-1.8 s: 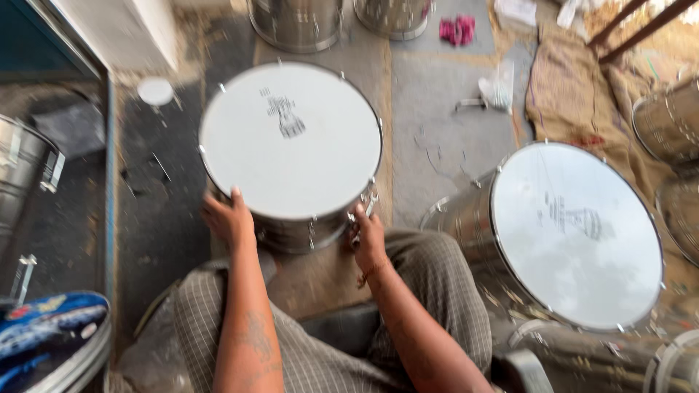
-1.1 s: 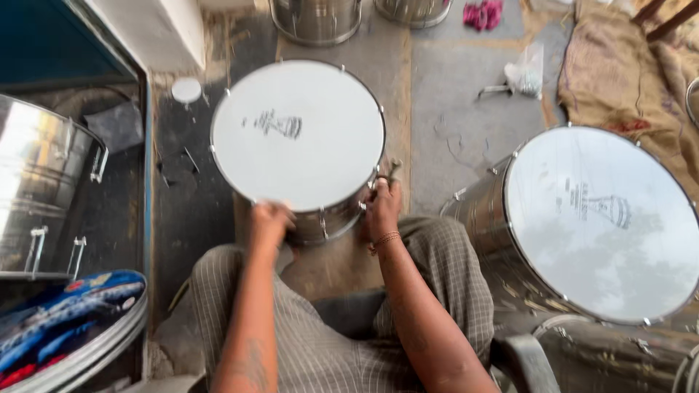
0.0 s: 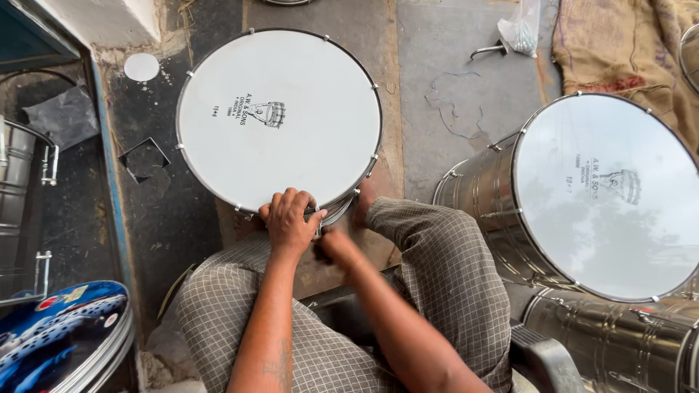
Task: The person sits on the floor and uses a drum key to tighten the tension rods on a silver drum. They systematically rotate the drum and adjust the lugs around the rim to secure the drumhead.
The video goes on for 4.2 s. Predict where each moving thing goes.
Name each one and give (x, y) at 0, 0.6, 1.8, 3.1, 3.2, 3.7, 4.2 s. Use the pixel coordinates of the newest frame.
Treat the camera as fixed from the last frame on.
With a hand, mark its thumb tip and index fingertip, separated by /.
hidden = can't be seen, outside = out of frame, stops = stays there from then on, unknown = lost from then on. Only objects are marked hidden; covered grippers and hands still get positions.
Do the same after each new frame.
small metal wrench: (319, 236) (314, 242) hidden (346, 223) (323, 241) stops
right hand: (314, 238)/(312, 241) (298, 245)/(298, 245) (296, 228)/(296, 227) (338, 236)/(344, 228) (319, 249)/(323, 245) (323, 227)/(323, 229) (318, 247)/(316, 245)

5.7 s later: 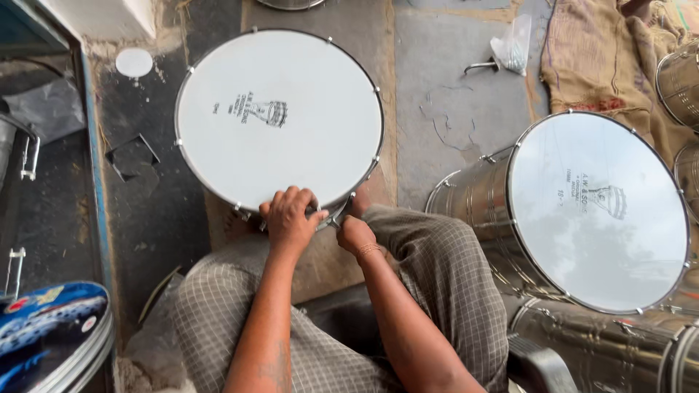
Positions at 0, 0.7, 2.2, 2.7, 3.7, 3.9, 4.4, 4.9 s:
right hand: (340, 226)/(344, 221) (287, 227)/(285, 223) (330, 227)/(332, 229) (296, 238)/(292, 240) (297, 243)/(294, 238) (283, 237)/(286, 226) (292, 229)/(291, 228) (326, 225)/(334, 233)

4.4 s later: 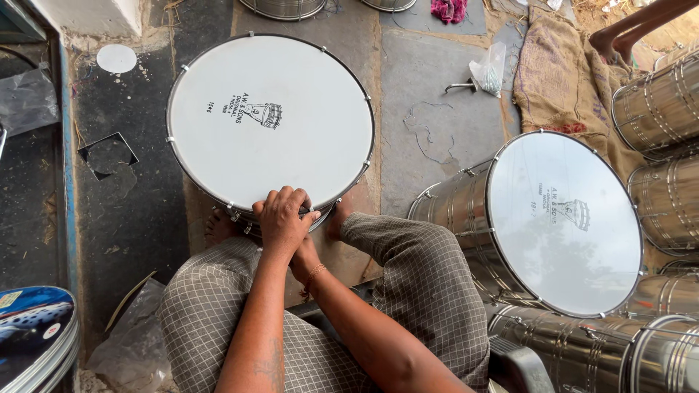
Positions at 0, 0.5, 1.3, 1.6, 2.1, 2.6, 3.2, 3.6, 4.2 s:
silver drum with white head: (270, 130) (273, 132) (273, 132) (276, 138) (272, 133) (278, 125) (276, 136) (281, 129) (287, 137)
small metal wrench: hidden hidden hidden hidden hidden hidden (354, 211) (377, 170) (335, 232)
left hand: (319, 216)/(305, 207) (319, 218)/(305, 210) (319, 218)/(305, 208) (320, 215)/(307, 206) (319, 217)/(305, 209) (321, 215)/(307, 206) (206, 180)/(200, 186) (256, 197)/(251, 209) (310, 219)/(295, 212)
right hand: (281, 234)/(279, 233) (314, 232)/(321, 240) (271, 234)/(275, 225) (319, 242)/(325, 247) (291, 252)/(288, 253) (292, 230)/(287, 237) (352, 199)/(353, 210) (363, 168)/(365, 171) (331, 230)/(332, 236)

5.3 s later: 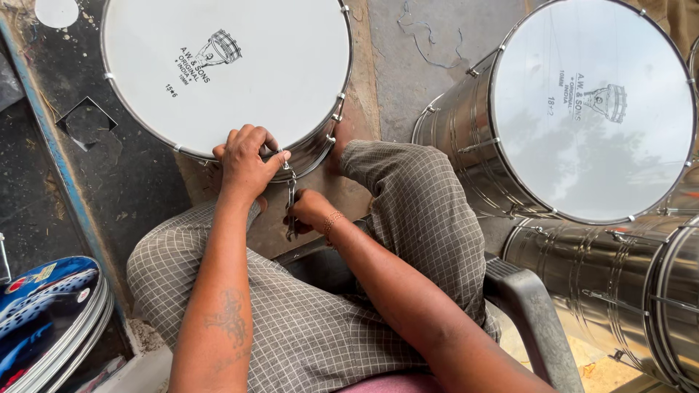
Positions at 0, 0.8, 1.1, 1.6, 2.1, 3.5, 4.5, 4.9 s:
small metal wrench: (292, 199) (282, 183) (286, 177) (291, 183) (297, 189) hidden hidden (297, 188)
left hand: (288, 157)/(272, 152) (288, 156)/(270, 151) (286, 143)/(237, 97) (295, 153)/(250, 107) (292, 157)/(271, 141) stops
right hand: (287, 209)/(288, 207) (272, 182)/(273, 180) (264, 187)/(263, 186) (274, 175)/(268, 185) (294, 195)/(295, 195) (278, 173)/(276, 175) (290, 187)/(295, 192) (291, 197)/(293, 194)

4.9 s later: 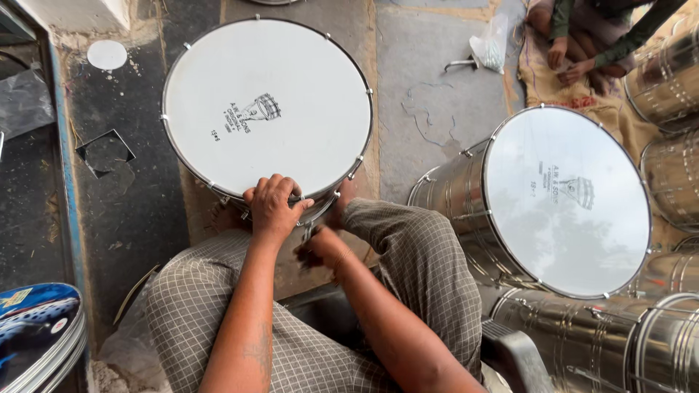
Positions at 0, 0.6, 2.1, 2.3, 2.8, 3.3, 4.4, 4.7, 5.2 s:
small metal wrench: (306, 237) (312, 222) hidden hidden (315, 223) hidden (300, 238) hidden hidden
right hand: (300, 245)/(300, 242) (313, 223)/(314, 228) (282, 228)/(275, 230) (276, 226)/(275, 216) (311, 240)/(313, 241) (263, 228)/(267, 215) (296, 245)/(295, 244) (268, 230)/(270, 212) (326, 221)/(329, 218)

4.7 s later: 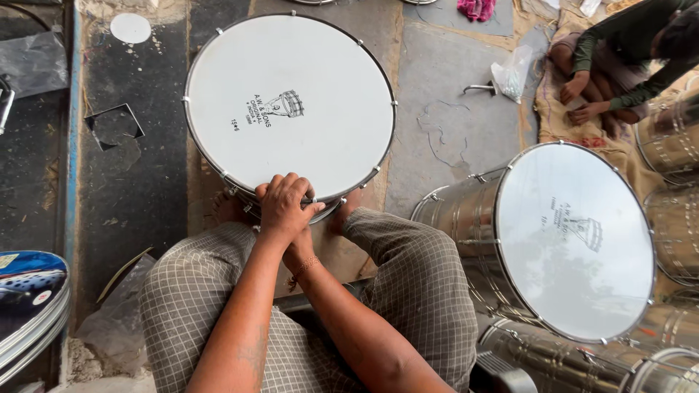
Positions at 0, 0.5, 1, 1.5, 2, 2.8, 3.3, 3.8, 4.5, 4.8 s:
right hand: (271, 226)/(275, 208) (330, 223)/(332, 221) (280, 224)/(278, 219) (319, 228)/(319, 229) (288, 240)/(285, 236) (327, 218)/(330, 219) (278, 229)/(280, 217) (320, 226)/(321, 225) (272, 230)/(283, 211) (302, 226)/(294, 228)

